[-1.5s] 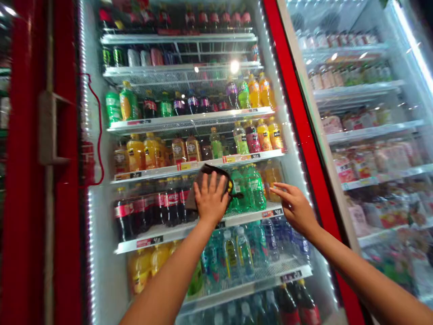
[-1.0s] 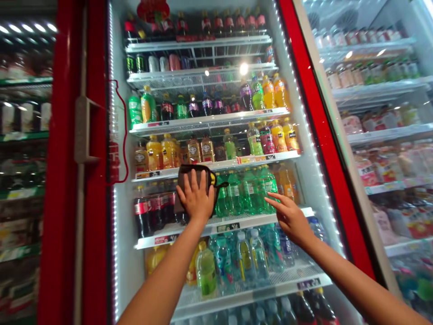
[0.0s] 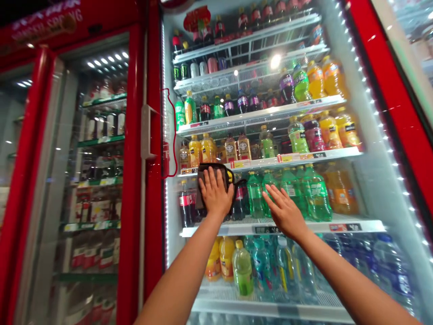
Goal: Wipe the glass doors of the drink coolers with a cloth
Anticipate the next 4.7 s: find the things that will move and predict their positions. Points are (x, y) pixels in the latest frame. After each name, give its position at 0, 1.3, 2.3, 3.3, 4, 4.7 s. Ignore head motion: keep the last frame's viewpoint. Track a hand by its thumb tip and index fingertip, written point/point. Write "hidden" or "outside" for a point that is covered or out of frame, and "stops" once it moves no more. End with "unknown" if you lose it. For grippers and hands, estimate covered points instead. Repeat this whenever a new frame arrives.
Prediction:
dark gray and yellow cloth: (214, 186) (209, 219) (163, 207) (178, 208) (210, 230) (208, 231)
left hand: (231, 185)/(219, 170) (226, 218)/(220, 198) (174, 202)/(163, 190) (192, 206)/(182, 190) (225, 234)/(223, 213) (226, 235)/(230, 216)
right hand: (273, 205)/(260, 192) (268, 226)/(252, 223) (268, 232)/(254, 225) (269, 229)/(254, 223) (267, 226)/(252, 220) (270, 217)/(258, 207)

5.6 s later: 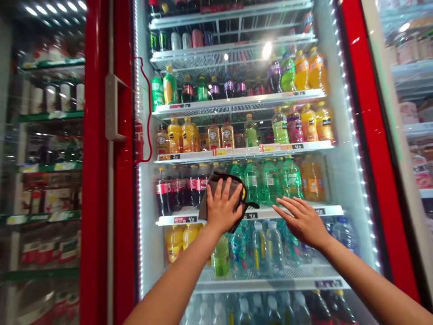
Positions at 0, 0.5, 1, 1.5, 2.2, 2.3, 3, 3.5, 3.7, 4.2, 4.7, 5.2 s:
dark gray and yellow cloth: (224, 200) (253, 200) (269, 199) (299, 193) (326, 217) (321, 210) (371, 201) (381, 211) (385, 244) (360, 234) (333, 241) (314, 246)
left hand: (240, 206)/(241, 186) (268, 194)/(256, 176) (239, 198)/(241, 189) (254, 206)/(256, 188) (259, 210)/(265, 194) (259, 209)/(265, 194) (260, 208)/(267, 192) (261, 208)/(268, 192) (261, 208)/(267, 192) (260, 209)/(267, 193) stops
right hand: (286, 216)/(271, 207) (300, 206)/(288, 191) (257, 210)/(254, 189) (288, 198)/(278, 183) (309, 209)/(314, 193) (303, 207)/(303, 191) (358, 196)/(367, 181) (366, 202)/(383, 191) (370, 230)/(391, 222) (342, 228)/(345, 211) (314, 238)/(311, 221) (297, 247)/(289, 230)

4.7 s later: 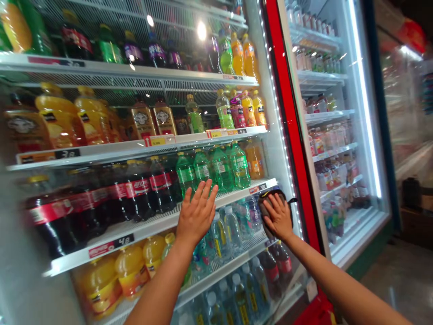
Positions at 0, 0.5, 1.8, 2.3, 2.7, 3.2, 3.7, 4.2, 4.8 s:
dark gray and yellow cloth: (276, 211) (264, 221) (204, 225) (176, 236) (175, 242) (132, 263) (67, 280) outside outside
left hand: (214, 205)/(219, 186) (214, 207)/(218, 188) (164, 275)/(153, 233) (107, 322)/(70, 285) outside/(79, 284) outside outside outside outside
right hand: (263, 214)/(259, 200) (252, 227)/(244, 214) (184, 234)/(181, 211) (152, 251)/(143, 228) (157, 258)/(136, 245) (108, 293)/(77, 280) (20, 324)/outside outside outside

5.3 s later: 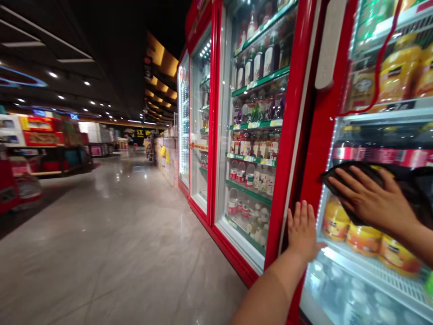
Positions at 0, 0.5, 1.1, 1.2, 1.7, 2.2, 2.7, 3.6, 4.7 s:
dark gray and yellow cloth: (379, 192) (419, 212) outside outside outside outside hidden hidden hidden
left hand: (330, 243)/(311, 207) (339, 250)/(323, 207) (367, 255)/(362, 208) (373, 256)/(375, 210) outside unknown
right hand: (342, 201)/(332, 179) (369, 214)/(358, 191) (417, 261)/(395, 233) outside/(398, 253) outside outside unknown

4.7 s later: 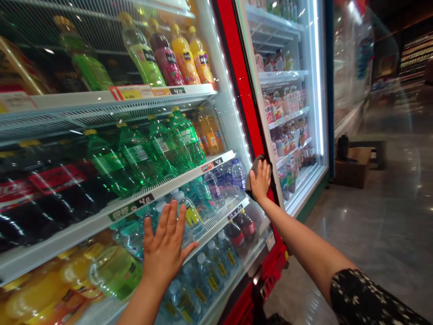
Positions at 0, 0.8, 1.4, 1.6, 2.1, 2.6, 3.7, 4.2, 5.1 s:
dark gray and yellow cloth: (258, 177) (237, 223) (240, 230) (226, 210) (213, 230) (193, 268) outside outside outside
left hand: (196, 236)/(184, 208) (197, 239)/(185, 210) (195, 250)/(185, 213) (173, 276)/(167, 238) outside/(105, 304) outside outside outside outside
right hand: (252, 172)/(261, 160) (229, 232)/(220, 220) (233, 238)/(221, 229) (214, 214)/(212, 195) (201, 236)/(198, 216) (178, 286)/(161, 277) outside outside unknown

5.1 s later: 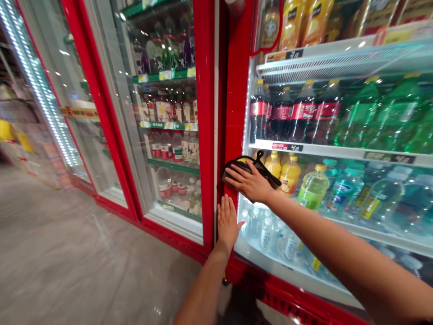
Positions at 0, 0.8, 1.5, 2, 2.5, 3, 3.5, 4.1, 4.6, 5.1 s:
dark gray and yellow cloth: (250, 176) (269, 203) (316, 224) (353, 227) (407, 229) outside outside outside outside outside
left hand: (241, 219)/(231, 197) (247, 231)/(236, 208) (278, 229)/(273, 203) (298, 233)/(301, 203) (328, 238)/(343, 208) (355, 248)/(389, 228) (398, 264)/outside (415, 271)/outside (418, 271)/outside (426, 272)/outside
right hand: (237, 189)/(226, 180) (255, 212)/(243, 204) (301, 233)/(284, 225) (332, 233)/(320, 218) (371, 229)/(371, 210) (415, 238)/(422, 215) outside outside outside outside

